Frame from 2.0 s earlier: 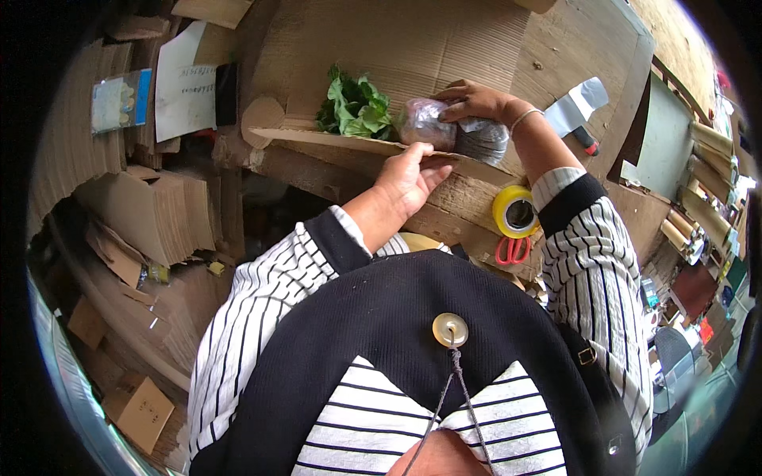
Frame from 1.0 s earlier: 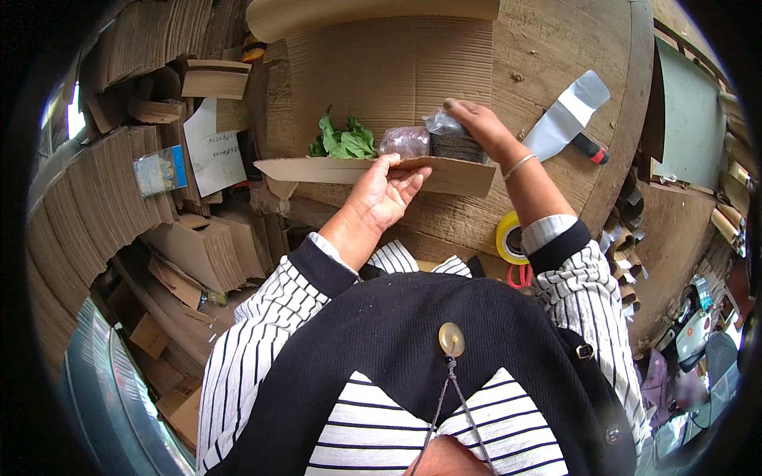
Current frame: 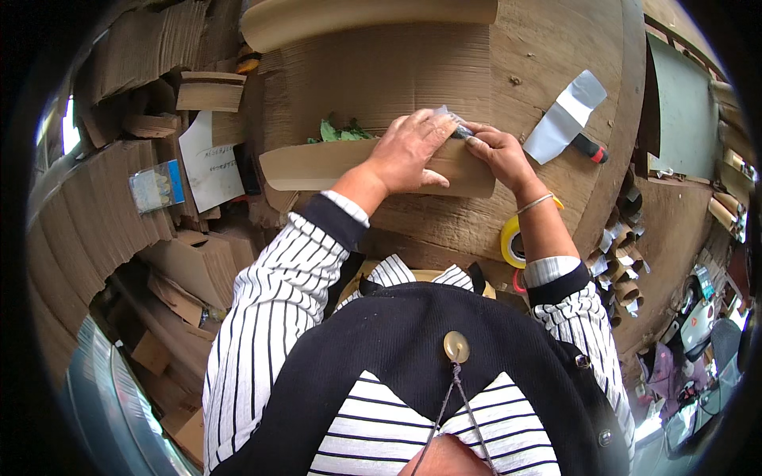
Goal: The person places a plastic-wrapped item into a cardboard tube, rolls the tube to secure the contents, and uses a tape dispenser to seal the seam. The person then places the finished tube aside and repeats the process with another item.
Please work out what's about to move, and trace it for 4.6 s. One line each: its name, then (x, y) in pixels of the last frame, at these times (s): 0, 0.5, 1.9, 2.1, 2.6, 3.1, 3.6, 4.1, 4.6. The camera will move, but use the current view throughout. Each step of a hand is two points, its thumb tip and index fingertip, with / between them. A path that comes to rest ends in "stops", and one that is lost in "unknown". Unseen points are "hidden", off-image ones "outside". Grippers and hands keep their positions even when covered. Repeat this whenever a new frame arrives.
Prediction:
plastic-wrapped potted plant: (405, 133) (443, 128) (449, 121) (450, 116) (450, 105) (458, 109) (465, 114) hidden hidden
corrugated cardboard wrapping sheet: (379, 161) (377, 163) (377, 164) (364, 161) (367, 145) (384, 151) (388, 153) (389, 146) (391, 133)
left hand: (443, 180)/(455, 121) (440, 177)/(449, 132) (437, 148)/(445, 123) (363, 145)/(354, 137) (362, 122)/(359, 112) (454, 137)/(457, 115) (453, 130)/(456, 122) (457, 113)/(456, 116) (459, 100)/(457, 102)
right hand: (466, 143)/(462, 139) (454, 189)/(450, 156) (463, 184)/(459, 123) (462, 183)/(457, 122) (457, 175)/(452, 114) (459, 172)/(461, 104) (461, 178)/(452, 146) (455, 176)/(445, 123) (452, 159)/(445, 85)

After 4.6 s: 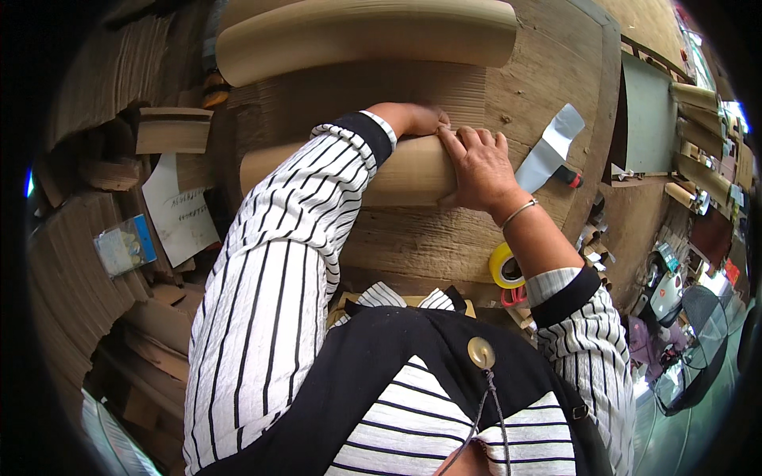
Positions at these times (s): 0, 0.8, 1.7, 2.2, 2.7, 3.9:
plastic-wrapped potted plant: hidden hidden hidden (458, 125) (463, 169) hidden
corrugated cardboard wrapping sheet: (381, 173) (378, 170) (404, 140) (406, 129) (405, 162) (389, 213)
left hand: (445, 133)/(441, 135) (447, 129)/(444, 132) (413, 162)/(424, 95) (384, 144)/(400, 88) (394, 181)/(414, 128) (394, 239)/(397, 188)
right hand: (448, 201)/(443, 127) (448, 197)/(443, 127) (443, 159)/(440, 133) (479, 152)/(461, 150) (468, 190)/(454, 182) (442, 227)/(434, 192)

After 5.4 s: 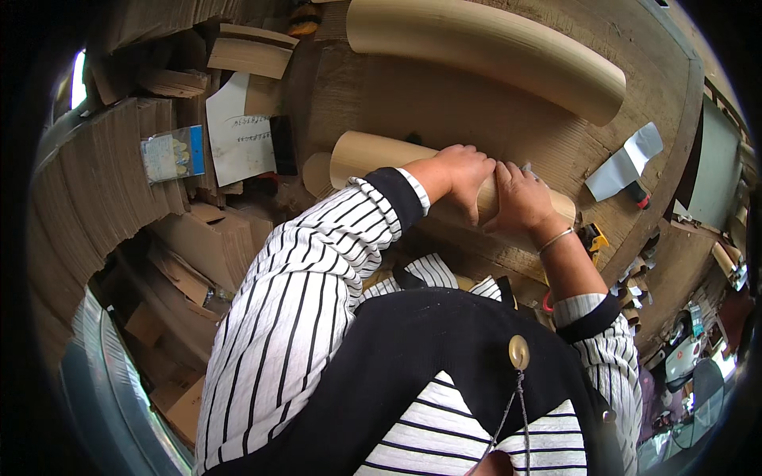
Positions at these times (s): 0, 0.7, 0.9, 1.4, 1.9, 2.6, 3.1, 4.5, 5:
corrugated cardboard wrapping sheet: (452, 190) (448, 185) (450, 187) (460, 193) (458, 195) (471, 189) (472, 183) (468, 143) (482, 122)
left hand: (469, 220)/(483, 174) (437, 150)/(420, 137) (443, 171)/(432, 146) (460, 222)/(483, 164) (460, 224)/(485, 167) (457, 216)/(481, 160) (457, 209)/(475, 162) (481, 170)/(492, 119) (489, 141)/(489, 116)
right hand: (488, 231)/(499, 167) (491, 227)/(497, 169) (491, 226)/(497, 169) (520, 167)/(524, 163) (494, 164)/(514, 173) (514, 236)/(521, 205) (527, 225)/(528, 193) (534, 180)/(534, 128) (537, 169)/(535, 102)

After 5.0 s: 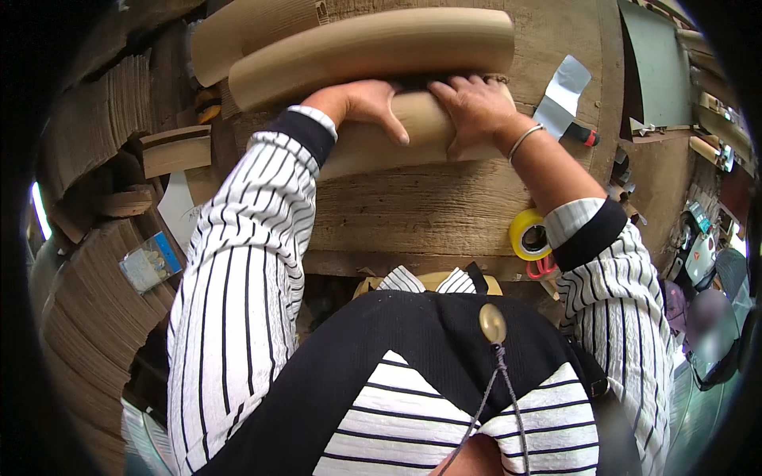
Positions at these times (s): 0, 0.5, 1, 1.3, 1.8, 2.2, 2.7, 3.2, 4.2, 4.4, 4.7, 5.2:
corrugated cardboard wrapping sheet: (391, 133) (389, 206) (392, 186) (408, 182) (400, 214) (386, 201) (402, 170) (416, 174) (401, 199) (403, 199) (395, 201) (397, 202)
red and black utility knife: (579, 133) (579, 133) (579, 133) (579, 133) (579, 133) (579, 133) (579, 133) (579, 133) (579, 133) (579, 133) (568, 140) (550, 236)
left hand: (401, 151)/(399, 122) (406, 229)/(401, 169) (402, 218)/(396, 150) (396, 214)/(390, 145) (405, 242)/(404, 188) (415, 232)/(415, 188) (449, 204)/(451, 165) (479, 186)/(476, 159) (412, 225)/(408, 175) (409, 227)/(405, 173) (402, 228)/(397, 173) (411, 221)/(406, 171)
right hand: (460, 155)/(434, 91) (460, 220)/(442, 172) (447, 76)/(452, 17) (482, 158)/(492, 134) (485, 214)/(504, 187) (454, 231)/(446, 175) (490, 220)/(480, 159) (490, 228)/(476, 163) (515, 43)/outside (592, 108)/(597, 87) (568, 149)/(572, 129) (537, 236)/(526, 201)

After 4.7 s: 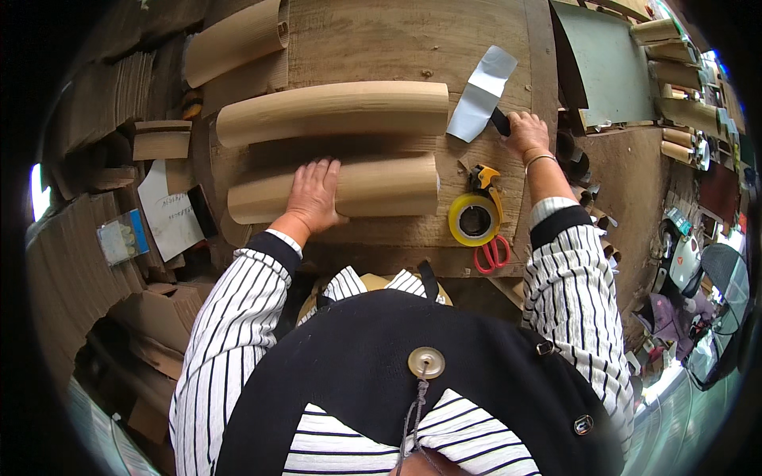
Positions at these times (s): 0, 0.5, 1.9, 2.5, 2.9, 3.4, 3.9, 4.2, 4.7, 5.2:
curled corrugated cardboard piece: hidden hidden hidden (333, 109) (333, 109) (306, 133) (310, 139) (304, 107) (306, 106) outside
red and black utility knife: (501, 123) (458, 167) (329, 157) (451, 150) (487, 84) (403, 63) (406, 62) (431, 79) stops
left hand: (344, 217)/(336, 160) (354, 212)/(347, 161) (355, 205)/(352, 176) (340, 205)/(342, 175) (335, 205)/(337, 174) (349, 213)/(329, 173) (349, 205)/(324, 163) (339, 193)/(330, 161) (359, 182)/(348, 159) (367, 175)/(355, 149)
right hand: (508, 137)/(511, 119) (457, 188)/(445, 162) (334, 161)/(328, 162) (460, 155)/(431, 155) (501, 104)/(478, 73) (417, 83)/(402, 78) (422, 58)/(411, 60) (367, 7)/outside (264, 119)/(252, 90) (286, 29)/outside

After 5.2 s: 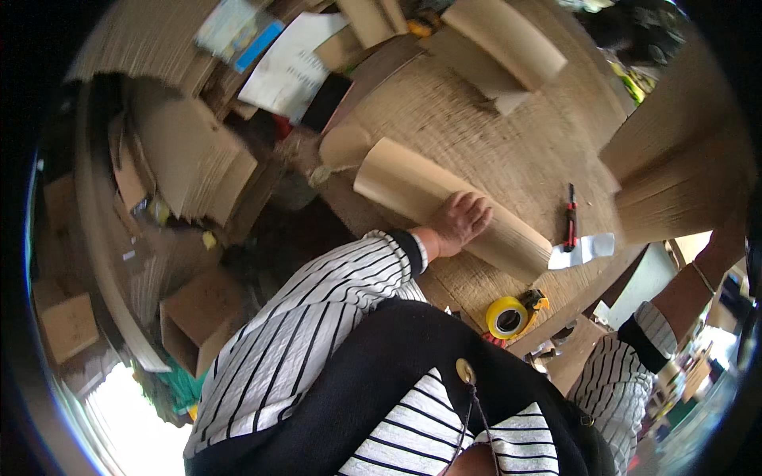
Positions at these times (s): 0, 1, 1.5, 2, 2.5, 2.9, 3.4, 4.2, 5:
corrugated cardboard wrapping sheet: (455, 208) (442, 220) (439, 228) (434, 234) (434, 243) (430, 253) (428, 254) (426, 259) (438, 250)
curled corrugated cardboard piece: (676, 155) (408, 46) stops
left hand: (475, 229)/(489, 208) (468, 242)/(471, 198) (473, 209)/(468, 202) (461, 226)/(466, 218) (434, 257)/(458, 236) (431, 276)/(455, 259) (430, 281)/(452, 264) (427, 287)/(449, 272) (466, 236)/(470, 230)
right hand: (619, 177)/(623, 134) (477, 264)/(491, 214) (475, 269)/(491, 220) (469, 270)/(477, 243) (454, 278)/(462, 261) (452, 284)/(460, 268) (454, 289)/(458, 273) (450, 299)/(460, 283) (448, 275)/(472, 248)

